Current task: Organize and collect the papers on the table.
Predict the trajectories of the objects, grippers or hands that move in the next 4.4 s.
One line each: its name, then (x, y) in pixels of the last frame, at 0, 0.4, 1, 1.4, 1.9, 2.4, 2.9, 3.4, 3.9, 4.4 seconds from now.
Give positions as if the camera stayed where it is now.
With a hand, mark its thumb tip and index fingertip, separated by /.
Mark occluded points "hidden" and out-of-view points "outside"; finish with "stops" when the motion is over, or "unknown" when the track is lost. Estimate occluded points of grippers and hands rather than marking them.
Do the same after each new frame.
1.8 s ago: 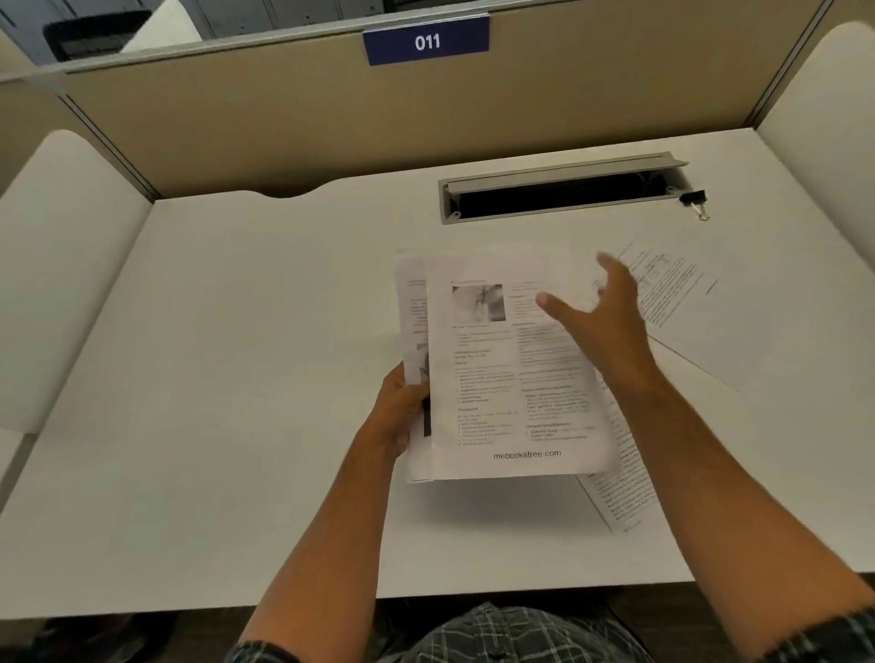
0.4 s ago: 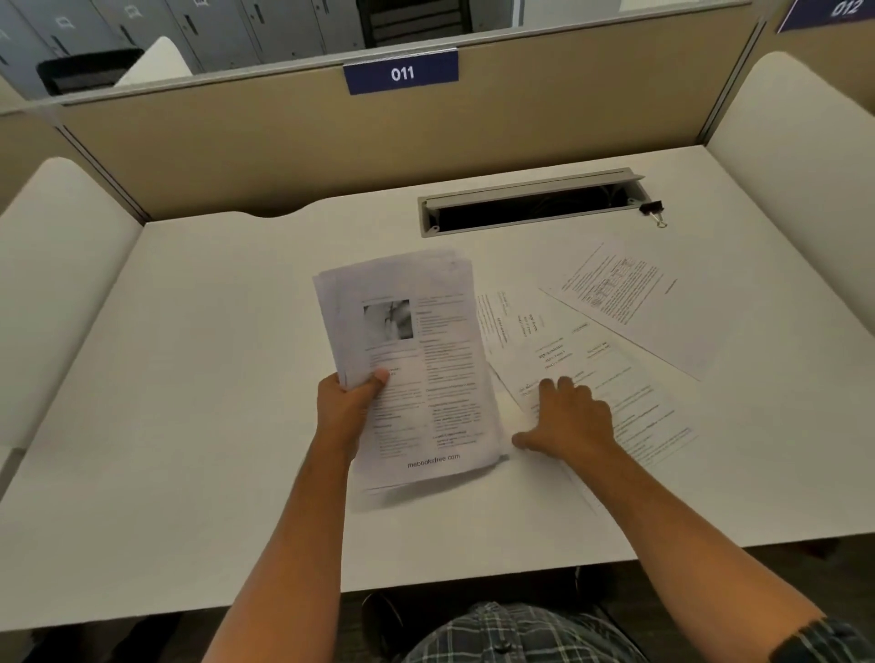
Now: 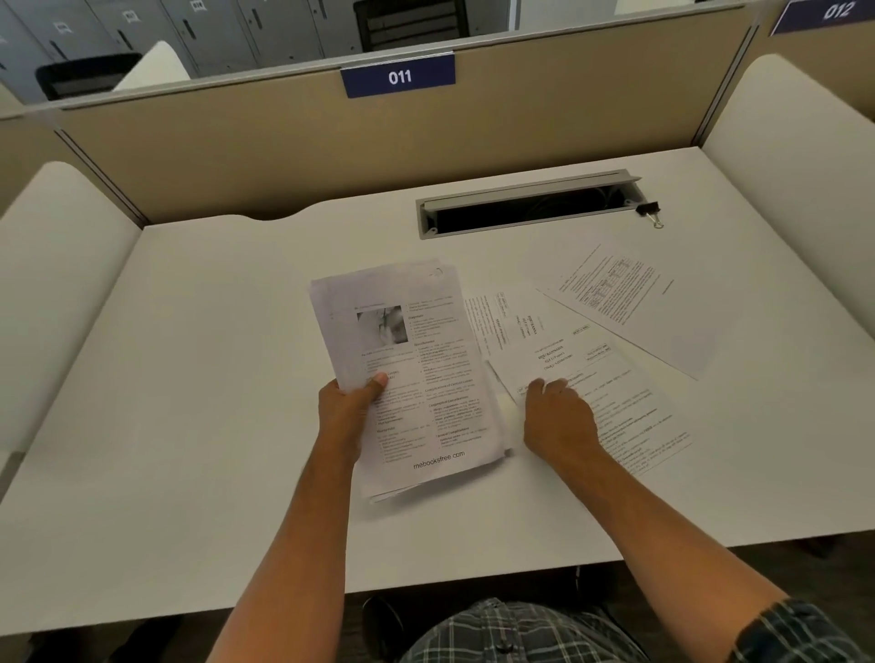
stack of printed papers: (409, 379) (413, 384) (419, 390) (424, 415) (460, 409) (461, 361) (460, 380) (459, 371) (459, 368) (415, 392)
printed text sheet: (599, 410) (608, 418) (600, 398) (483, 377) (469, 395) (462, 363) (461, 381) (461, 373) (461, 369) (417, 389)
left hand: (387, 379)/(374, 372) (389, 382)/(378, 376) (396, 388)/(385, 382) (427, 391)/(417, 380) (420, 385)/(432, 382) (432, 367)/(428, 346) (438, 407)/(430, 368) (440, 402)/(430, 359) (432, 390)/(417, 356) (399, 400)/(386, 395)
right hand: (539, 417)/(548, 379) (540, 417)/(545, 368) (557, 389)/(560, 396) (424, 366)/(438, 350) (511, 361)/(534, 336) (504, 371)/(502, 330) (489, 409)/(485, 365) (491, 389)/(491, 351) (486, 384)/(487, 345) (518, 353)/(572, 336)

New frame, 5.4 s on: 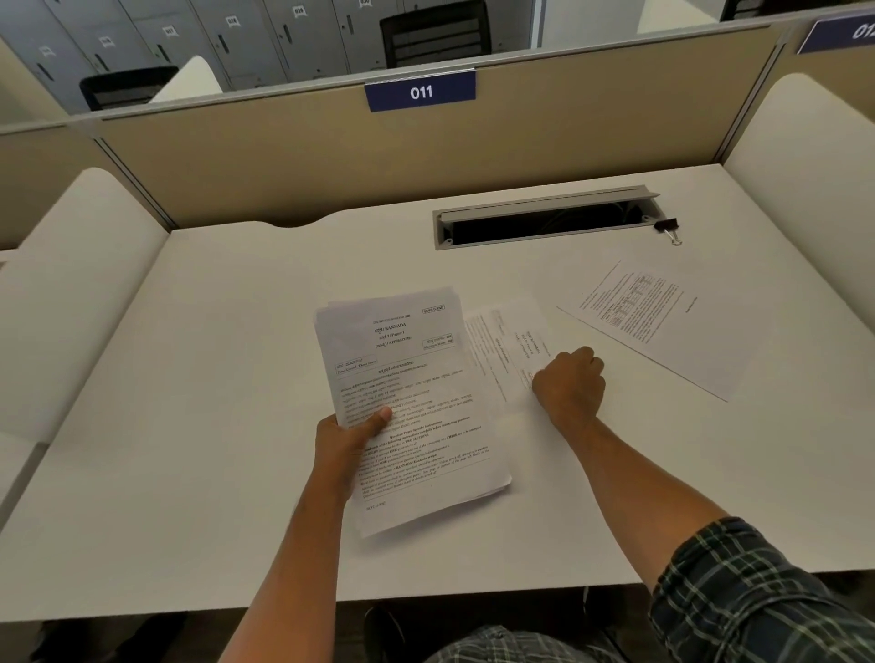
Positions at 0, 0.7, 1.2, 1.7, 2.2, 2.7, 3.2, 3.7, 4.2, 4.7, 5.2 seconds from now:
stack of printed papers: (407, 407) (412, 397) (404, 372) (469, 388) (482, 393) (475, 372) (478, 339) (462, 346) (449, 342) (441, 338) (409, 348)
printed text sheet: (407, 407) (412, 397) (404, 372) hidden hidden hidden hidden hidden hidden hidden hidden
printed text sheet: (506, 358) (517, 385) (580, 323) (486, 386) (491, 385) (475, 371) (478, 340) (462, 344) (449, 341) stops
printed sheet with a table: (666, 317) (666, 317) (666, 317) (666, 317) (666, 317) (666, 317) (666, 317) (659, 342) (654, 349) (606, 284) (485, 321)
left hand: (390, 417)/(379, 407) (394, 406)/(381, 398) (391, 378)/(380, 370) (442, 379)/(439, 377) (411, 357)/(434, 370) (450, 372)/(446, 351) (449, 365)/(443, 334) (441, 366)/(432, 361) (430, 364)/(422, 358) (421, 358)/(414, 354) (433, 371)/(433, 370)
right hand: (554, 378)/(556, 379) (556, 364)/(558, 358) (614, 235)/(617, 228) (521, 276)/(532, 284) (520, 332)/(512, 339) (505, 341)/(513, 312) (511, 342)/(508, 327) (582, 341)/(603, 323) (600, 348)/(602, 315) (598, 273)/(638, 225) (536, 284)/(536, 260)

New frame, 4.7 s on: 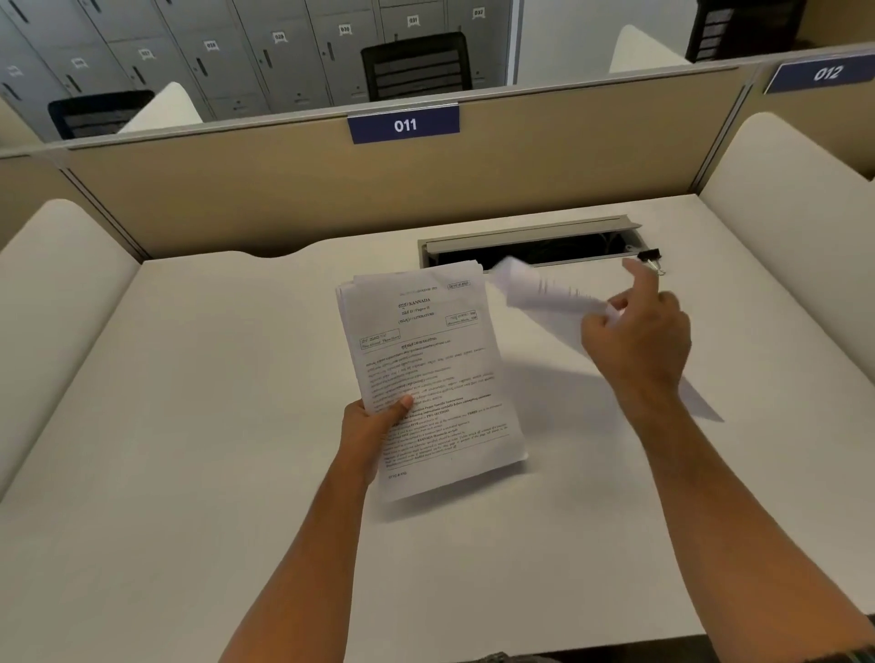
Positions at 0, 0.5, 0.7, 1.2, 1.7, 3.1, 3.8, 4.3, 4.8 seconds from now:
stack of printed papers: (431, 379) (398, 392) (460, 409) (435, 386) (462, 400) (485, 380) (483, 403) (468, 395) (478, 389)
printed sheet with a table: (602, 328) (479, 370) (477, 383) (526, 275) (493, 394) (486, 386) (482, 427) (468, 405) (479, 394)
left hand: (411, 401)/(403, 396) (424, 417)/(423, 413) (425, 422)/(428, 422) (422, 405)/(414, 396) (444, 412)/(444, 405) (444, 401)/(433, 356) (455, 421)/(441, 381) (454, 405)/(439, 362) (450, 394)/(437, 361)
right hand: (591, 314)/(630, 267) (530, 328)/(528, 301) (514, 328)/(535, 325) (540, 296)/(539, 251) (410, 382)/(424, 324) (528, 383)/(534, 341) (505, 425)/(510, 373) (486, 369)/(545, 288) (552, 376)/(578, 321)

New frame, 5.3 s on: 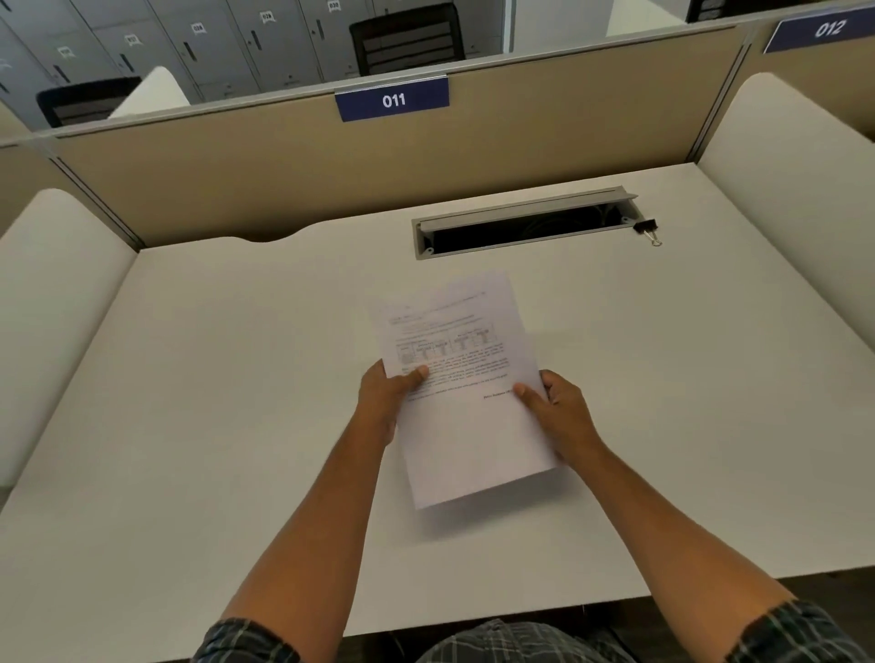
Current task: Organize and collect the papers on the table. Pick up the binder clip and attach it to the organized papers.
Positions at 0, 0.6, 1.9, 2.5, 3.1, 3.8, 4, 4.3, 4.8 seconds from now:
stack of printed papers: (462, 388) (479, 412) stops
printed sheet with a table: (462, 388) (479, 412) stops
black binder clip: (647, 228) (647, 228) (647, 228) (647, 228) (647, 228) (647, 228) (648, 229) (637, 251) (603, 288)
left hand: (430, 372)/(423, 357) (418, 431)/(412, 440) (422, 424)/(404, 400) (485, 369)/(468, 340) (603, 293)/(595, 265) (642, 263)/(645, 216) (643, 256)/(642, 218) (636, 252)/(638, 233) (598, 289)/(595, 280)
right hand: (516, 385)/(518, 385) (527, 413)/(548, 396) (535, 415)/(547, 395) (538, 368)/(557, 347) (637, 285)/(642, 268) (642, 266)/(656, 229) (645, 266)/(648, 242) (642, 267)/(643, 261) (621, 298)/(619, 299)

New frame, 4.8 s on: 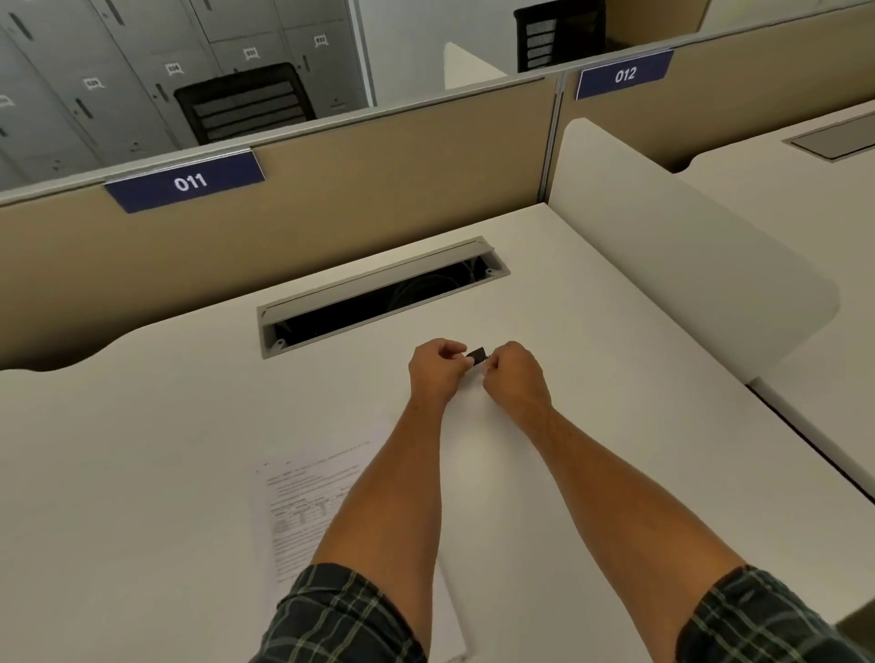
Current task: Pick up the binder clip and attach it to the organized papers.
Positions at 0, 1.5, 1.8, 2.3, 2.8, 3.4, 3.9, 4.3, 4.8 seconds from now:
black binder clip: (476, 357) (324, 514) (326, 521) (317, 531) (329, 495) (324, 508) (332, 508) (323, 516) (326, 501)
left hand: (468, 364)/(464, 353) (312, 565)/(311, 567) (282, 552)/(289, 557) (278, 526)/(283, 532) (320, 527)/(324, 499) (315, 535)/(315, 511) (329, 541)/(317, 515) (320, 539)/(314, 524) (312, 522)/(325, 530)
right hand: (494, 368)/(493, 368) (326, 533)/(329, 539) (336, 529)/(341, 540) (320, 568)/(326, 569) (324, 532)/(329, 527) (315, 547)/(298, 508) (332, 531)/(324, 512) (307, 559)/(322, 535) (314, 515)/(321, 506)

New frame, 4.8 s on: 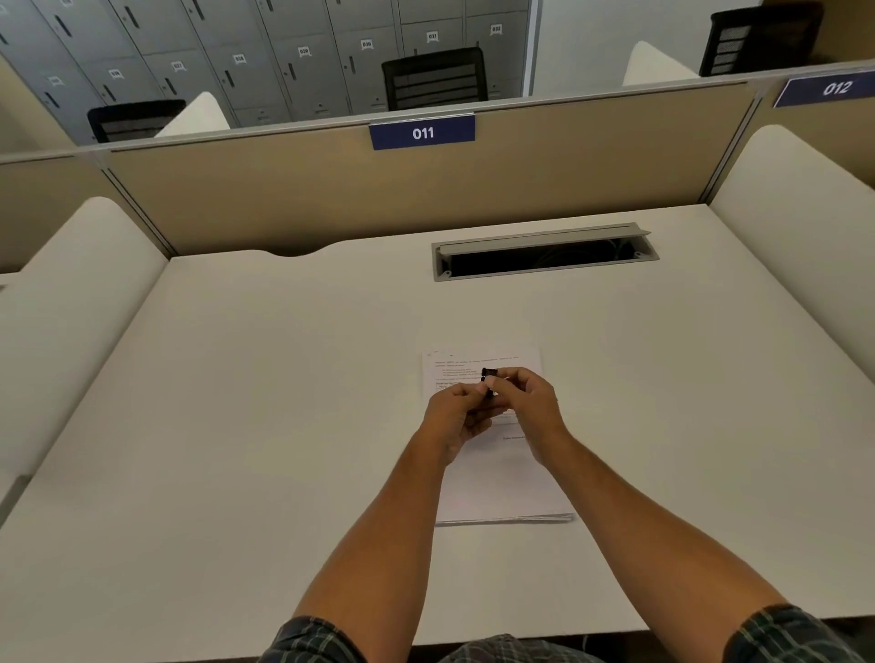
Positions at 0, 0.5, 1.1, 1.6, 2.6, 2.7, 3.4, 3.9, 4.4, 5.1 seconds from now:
stack of printed papers: (492, 435) (492, 435) (490, 429) (490, 429) (488, 351) (487, 362) (490, 371) (489, 360) stops
printed sheet with a table: (492, 435) (492, 435) (490, 429) (490, 429) (488, 351) (487, 362) (490, 371) (489, 360) stops
black binder clip: (489, 380) (513, 392) (532, 412) (549, 402) (578, 381) (577, 392) (567, 400) (590, 411) (553, 469) (501, 436)
left hand: (484, 385)/(491, 395) (503, 393)/(494, 404) (457, 408)/(420, 394) (454, 409)/(420, 397) (459, 352)/(449, 314) (461, 366)/(450, 326) (456, 338)/(448, 319) (424, 317)/(427, 312) stops
right hand: (489, 379)/(490, 378) (513, 372)/(508, 366) (540, 398)/(539, 399) (531, 397)/(529, 399) (561, 339)/(559, 327) (556, 351)/(559, 335) (547, 361)/(551, 340) (597, 351)/(576, 380) (542, 437)/(530, 457) (497, 419)/(490, 406)

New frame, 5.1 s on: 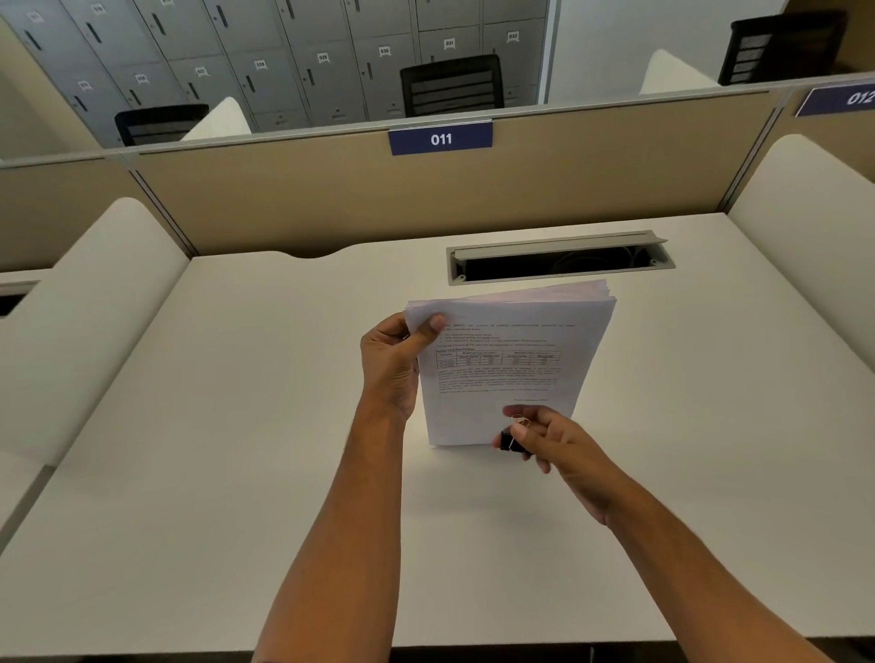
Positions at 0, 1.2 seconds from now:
black binder clip: (515, 440) (500, 400)
right hand: (512, 423)/(505, 409) (497, 407)/(498, 376)

